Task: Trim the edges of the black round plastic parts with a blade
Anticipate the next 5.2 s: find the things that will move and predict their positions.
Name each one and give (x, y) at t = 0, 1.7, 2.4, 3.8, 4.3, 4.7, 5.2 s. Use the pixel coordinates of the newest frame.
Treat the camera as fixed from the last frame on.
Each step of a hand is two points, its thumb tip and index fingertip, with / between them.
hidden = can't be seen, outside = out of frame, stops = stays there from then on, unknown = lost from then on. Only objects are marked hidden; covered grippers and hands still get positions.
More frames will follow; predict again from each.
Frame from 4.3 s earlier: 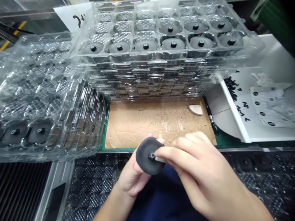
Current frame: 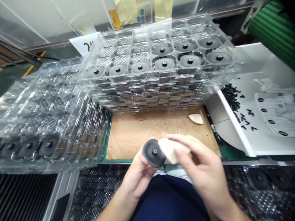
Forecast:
black round plastic part: (154, 153) (155, 165) (136, 53) (140, 54) stops
black round plastic part: hidden hidden outside outside hidden hidden (140, 181)
cream wedge-shaped pad: (171, 150) (164, 141) stops
left hand: (144, 155)/(154, 141) (138, 173)/(144, 177) (134, 3)/(133, 30) unknown
right hand: (169, 151)/(160, 143) (152, 156)/(148, 156) (179, 144)/(173, 147) unknown

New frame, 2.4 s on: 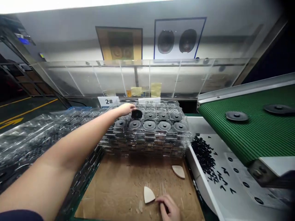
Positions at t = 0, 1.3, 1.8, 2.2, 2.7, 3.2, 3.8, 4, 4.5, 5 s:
black round plastic part: (236, 116) (233, 99) hidden hidden outside (121, 190) (127, 175) (127, 180) (124, 183) (116, 204)
cream wedge-shaped pad: (148, 195) (148, 195) (148, 195) (148, 195) (148, 195) (149, 192) (143, 174) (131, 183) outside (116, 218)
right hand: (160, 199)/(155, 203) (225, 100)/(230, 89) unknown

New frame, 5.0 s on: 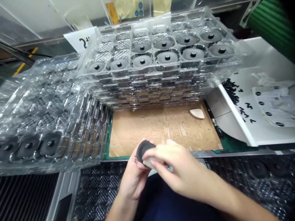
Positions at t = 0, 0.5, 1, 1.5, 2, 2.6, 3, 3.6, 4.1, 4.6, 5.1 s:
black round plastic part: (147, 153) (152, 154) (146, 143) (138, 137) (137, 144) (140, 141) (139, 141) (141, 139) (144, 147) (144, 148) (146, 145)
cream wedge-shaped pad: (150, 162) (158, 163) (169, 134) (167, 136) (149, 157) (155, 138) (153, 149) (171, 146) (144, 153) (152, 158) (174, 161)
left hand: (150, 158)/(149, 141) (151, 163)/(150, 139) (140, 147)/(143, 133) (135, 140)/(136, 130) (141, 151)/(133, 133) (143, 152)/(133, 133) (140, 147)/(134, 132) (137, 142)/(139, 131) (146, 150)/(145, 136) (149, 151)/(144, 135) (144, 150)/(146, 135)
right hand: (146, 158)/(136, 159) (171, 161)/(160, 157) (168, 134)/(162, 134) (165, 137)/(163, 133) (152, 152)/(143, 147) (154, 152)/(145, 147) (153, 148)/(147, 143) (165, 136)/(164, 142) (152, 151)/(145, 151) (151, 157)/(143, 160) (173, 154)/(170, 155)

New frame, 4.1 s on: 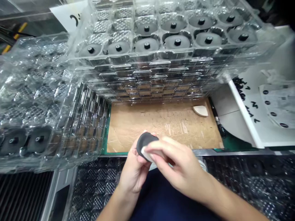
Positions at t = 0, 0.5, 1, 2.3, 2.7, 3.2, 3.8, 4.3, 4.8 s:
black round plastic part: (147, 146) (148, 148) (151, 144) (159, 176) (151, 148) (152, 144) (153, 149) (162, 156) (158, 157)
cream wedge-shaped pad: (148, 153) (158, 161) (178, 160) hidden (170, 145) (170, 128) (156, 153) (162, 145) (170, 125)
left hand: (150, 150)/(148, 133) (155, 152)/(147, 133) (148, 150)/(149, 132) (162, 173)/(163, 148) (142, 150)/(154, 138) (147, 148)/(151, 133) (156, 155)/(154, 137) (166, 158)/(163, 137) (162, 165)/(159, 139)
right hand: (158, 152)/(150, 151) (158, 160)/(148, 163) (178, 153)/(174, 154) (157, 158)/(143, 165) (169, 143)/(166, 141) (169, 132)/(163, 125) (155, 154)/(143, 152) (177, 151)/(160, 151) (173, 131)/(163, 126)

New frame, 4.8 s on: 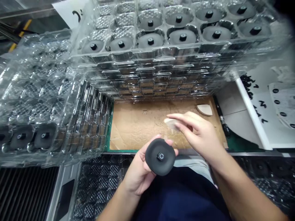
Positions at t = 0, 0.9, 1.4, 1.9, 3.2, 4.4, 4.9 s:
black round plastic part: (160, 157) hidden hidden hidden (157, 167) hidden hidden
cream wedge-shaped pad: (172, 124) (131, 166) (140, 152) (148, 139) (150, 162) (141, 178) (166, 151)
right hand: (175, 130)/(165, 125) (159, 158)/(142, 162) (151, 161)/(137, 162) (156, 145)/(144, 145) (168, 161)/(151, 163) (174, 182)/(150, 176) (176, 154)/(158, 152)

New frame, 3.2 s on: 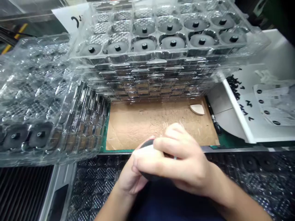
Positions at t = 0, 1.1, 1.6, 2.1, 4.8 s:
black round plastic part: (151, 160) hidden hidden (146, 143) (151, 161)
cream wedge-shaped pad: (144, 152) (134, 164) (158, 142) (152, 131) (137, 147)
right hand: (159, 150)/(145, 154) (163, 166)/(143, 164) (166, 144)/(151, 145) (161, 137)/(150, 132) (153, 145)/(140, 148)

